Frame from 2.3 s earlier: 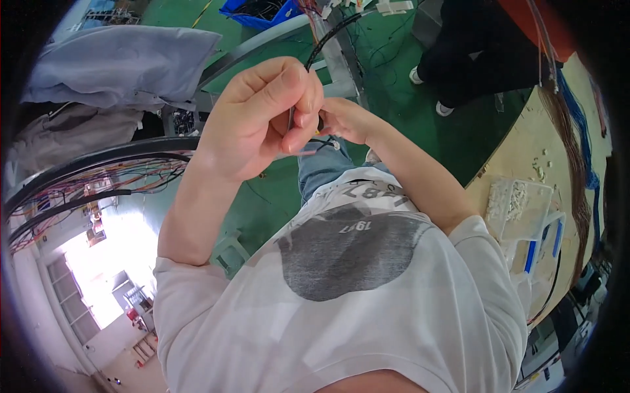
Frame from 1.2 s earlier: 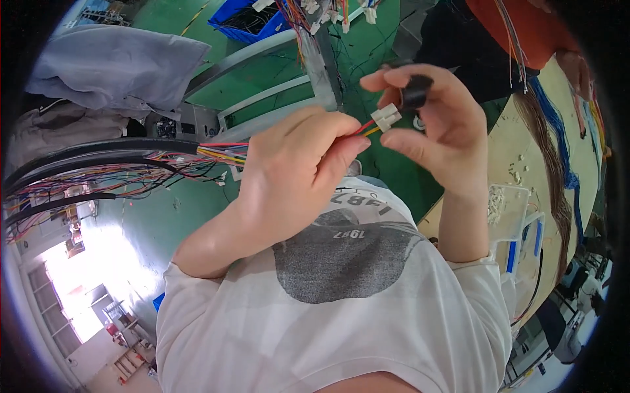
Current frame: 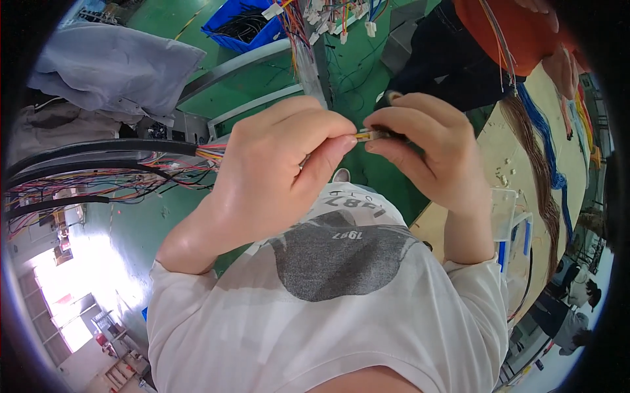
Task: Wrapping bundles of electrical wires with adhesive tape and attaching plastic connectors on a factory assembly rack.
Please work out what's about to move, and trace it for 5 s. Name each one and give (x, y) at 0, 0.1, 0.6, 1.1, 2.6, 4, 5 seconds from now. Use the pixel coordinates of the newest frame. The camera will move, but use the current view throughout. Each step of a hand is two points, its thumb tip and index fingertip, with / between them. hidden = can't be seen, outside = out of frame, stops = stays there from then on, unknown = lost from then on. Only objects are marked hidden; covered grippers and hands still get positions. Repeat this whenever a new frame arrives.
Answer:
black adhesive tape roll: (392, 131) (387, 128) (396, 127) (384, 104) (338, 124) (290, 87) (319, 127)
black-sleeved wire harness with white connectors: (362, 136) (361, 133) (370, 124) (366, 108) (338, 106) (331, 112) (225, 177)
left hand: (343, 138)/(347, 130) (344, 134)/(347, 128) (346, 126)/(356, 113) (339, 137)/(350, 118) (320, 114)/(321, 112) (320, 107)/(326, 88) (338, 155)/(326, 104)
right hand: (379, 144)/(383, 117) (372, 146)/(377, 123) (371, 143)/(369, 128) (383, 110)/(364, 112) (354, 112)/(352, 80) (350, 113)/(352, 118) (329, 143)/(343, 143)

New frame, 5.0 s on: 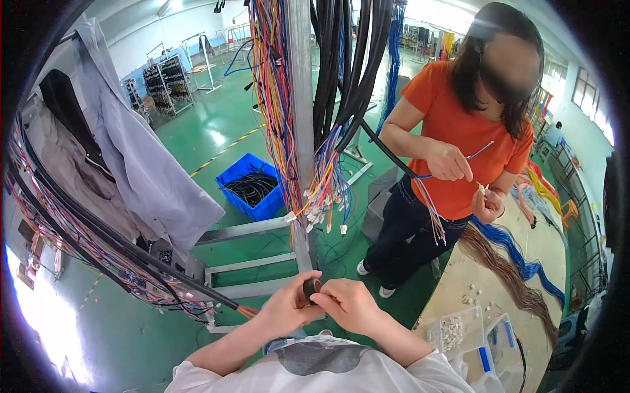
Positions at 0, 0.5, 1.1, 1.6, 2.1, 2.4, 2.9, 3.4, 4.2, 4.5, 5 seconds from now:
black adhesive tape roll: (311, 289) (324, 315) (317, 319) (296, 272) (301, 290) (306, 293) (300, 274) (325, 275) (321, 299) (324, 290) (309, 294)
black-sleeved wire harness with white connectors: (246, 311) (251, 306) (318, 296) (308, 289) (243, 296) (254, 298) (334, 290) (330, 289) (331, 270) (318, 272) (331, 270)
left hand: (322, 307)/(316, 275) (312, 325)/(320, 303) (313, 307)/(309, 299) (302, 292)/(306, 263) (309, 295)/(301, 288) (323, 297)/(316, 280) (313, 289)/(322, 261) (331, 300)/(325, 259) (325, 291)/(323, 284) (312, 288)/(306, 287) (314, 299)/(309, 297)
right hand: (317, 299)/(326, 299) (331, 292)/(334, 303) (316, 307)/(321, 304) (311, 295)/(321, 298) (314, 281)/(319, 293) (322, 288)/(332, 292) (353, 275)/(346, 290) (344, 272)/(341, 288) (319, 293)/(331, 280) (319, 293)/(312, 278) (350, 298)/(354, 302)

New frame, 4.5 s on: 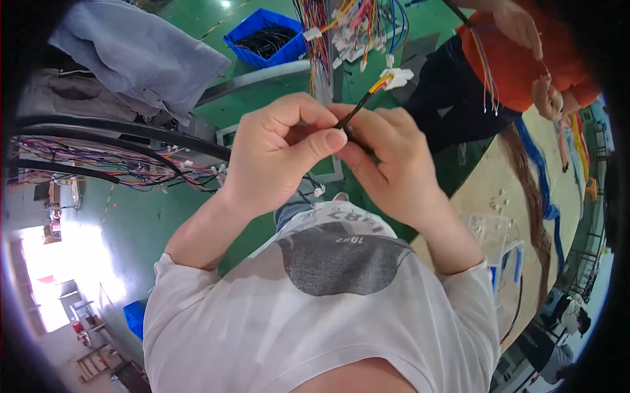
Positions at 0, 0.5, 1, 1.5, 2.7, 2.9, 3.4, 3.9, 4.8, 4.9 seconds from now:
black adhesive tape roll: (358, 142) (333, 148) (319, 152) (386, 114) (387, 146) (386, 148) (381, 135) (364, 125) (356, 136) (357, 136)
black-sleeved wire harness with white connectors: (352, 113) (378, 108) (346, 96) (349, 119) (389, 129) (393, 125) (355, 100) (374, 109) (365, 118) (367, 117)
left hand: (342, 136)/(333, 134) (346, 153)/(337, 147) (352, 118)/(347, 111) (356, 140)/(354, 119) (364, 137)/(378, 118) (369, 148)/(386, 111) (342, 118)/(348, 97) (350, 134)/(368, 106) (352, 106)/(350, 102) (358, 109)/(357, 102)
right hand: (350, 145)/(343, 121) (388, 161)/(391, 168) (309, 166)/(301, 150) (371, 138)/(371, 113) (410, 124)/(399, 126) (412, 118)/(395, 121) (391, 136)/(380, 124) (365, 136)/(390, 82) (383, 112)/(367, 112) (387, 109)/(370, 110)

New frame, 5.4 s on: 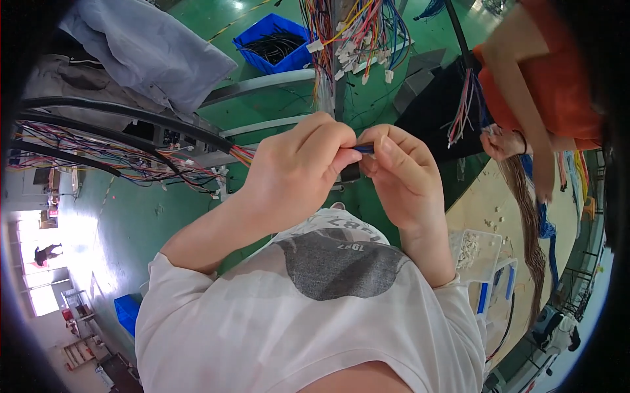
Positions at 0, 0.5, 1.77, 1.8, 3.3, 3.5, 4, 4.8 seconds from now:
black adhesive tape roll: (349, 172) hidden (368, 192) (364, 200) hidden (363, 201) (360, 165) (367, 171)
black-sleeved wire harness with white connectors: (362, 148) (274, 159) (259, 173) (251, 180) (372, 189) (379, 181) (421, 209) (366, 206)
left hand: (346, 155)/(346, 144) (368, 171)/(355, 163) (375, 185)/(364, 170) (369, 189)/(357, 171) (369, 201)/(362, 185) (367, 192)/(363, 178) (378, 207)/(382, 151) (362, 208)/(379, 140)
right hand: (385, 139)/(363, 141) (390, 135)/(384, 148) (384, 154)/(378, 159) (376, 157)/(371, 162) (394, 166)/(403, 197) (378, 200)/(399, 198) (380, 187)/(386, 194) (404, 194)/(387, 193)

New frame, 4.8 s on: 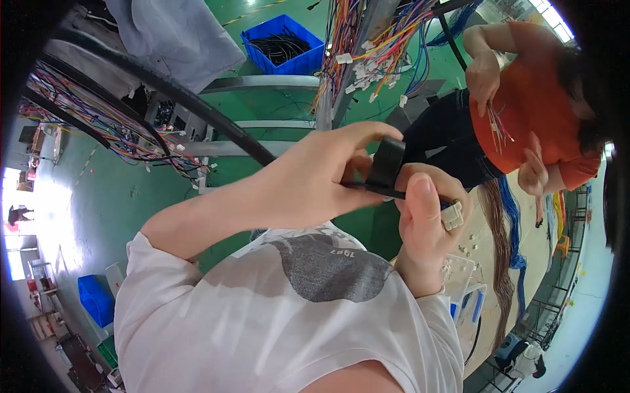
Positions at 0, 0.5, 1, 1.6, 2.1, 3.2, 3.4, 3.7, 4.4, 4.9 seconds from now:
black adhesive tape roll: (386, 163) (361, 232) (377, 177) (370, 218) (364, 112) (364, 173) (364, 183) (372, 174) (390, 151) (397, 79)
black-sleeved wire harness with white connectors: (384, 192) (418, 194) (393, 191) (422, 187) (413, 161) (403, 172) (407, 167) (401, 162) (406, 124) (478, 143)
left hand: (377, 194)/(400, 139) (366, 272)/(390, 193) (373, 223)/(394, 178) (368, 268)/(392, 194) (401, 157)/(389, 116) (352, 240)/(364, 197) (352, 237)/(367, 191) (354, 167)/(363, 154) (366, 152)/(338, 117) (423, 138)/(414, 100)
right hand: (423, 181)/(404, 181) (456, 172)/(443, 211) (433, 178)/(412, 185) (472, 166)/(460, 207) (466, 152)/(449, 175) (483, 148)/(471, 191) (482, 154)/(470, 190) (436, 157)/(416, 172) (442, 109)/(415, 124) (440, 112)/(425, 128)

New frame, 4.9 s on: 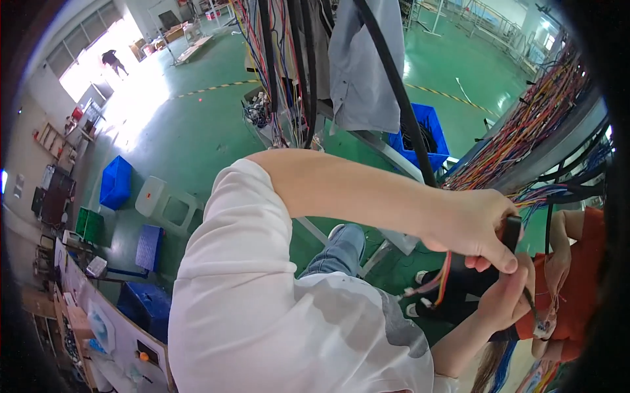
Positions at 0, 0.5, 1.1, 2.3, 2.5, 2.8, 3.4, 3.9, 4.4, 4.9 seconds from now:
black adhesive tape roll: (510, 234) (488, 242) (449, 279) (482, 230) (493, 224) (476, 247) (473, 231) (480, 216) (443, 264) (459, 239)
black-sleeved wire harness with white connectors: (527, 295) (481, 258) (494, 262) (491, 257) (500, 256) (497, 260) (495, 261) (494, 245) (491, 245) (481, 215)
left hand: (504, 276)/(509, 251) (466, 261)/(498, 227) (446, 288)/(492, 263) (461, 258)/(501, 225) (480, 265)/(505, 231) (467, 283)/(498, 252) (458, 249)/(492, 219) (469, 256)/(498, 211) (469, 247)/(464, 242) (460, 221)/(462, 213)
right hand: (517, 266)/(502, 272) (506, 256)/(494, 272) (521, 258)/(502, 284) (533, 257)/(506, 293) (541, 261)/(518, 279) (550, 267)/(525, 303) (538, 268)/(513, 283) (541, 254)/(520, 288) (533, 237)/(510, 266) (448, 231)/(471, 226)

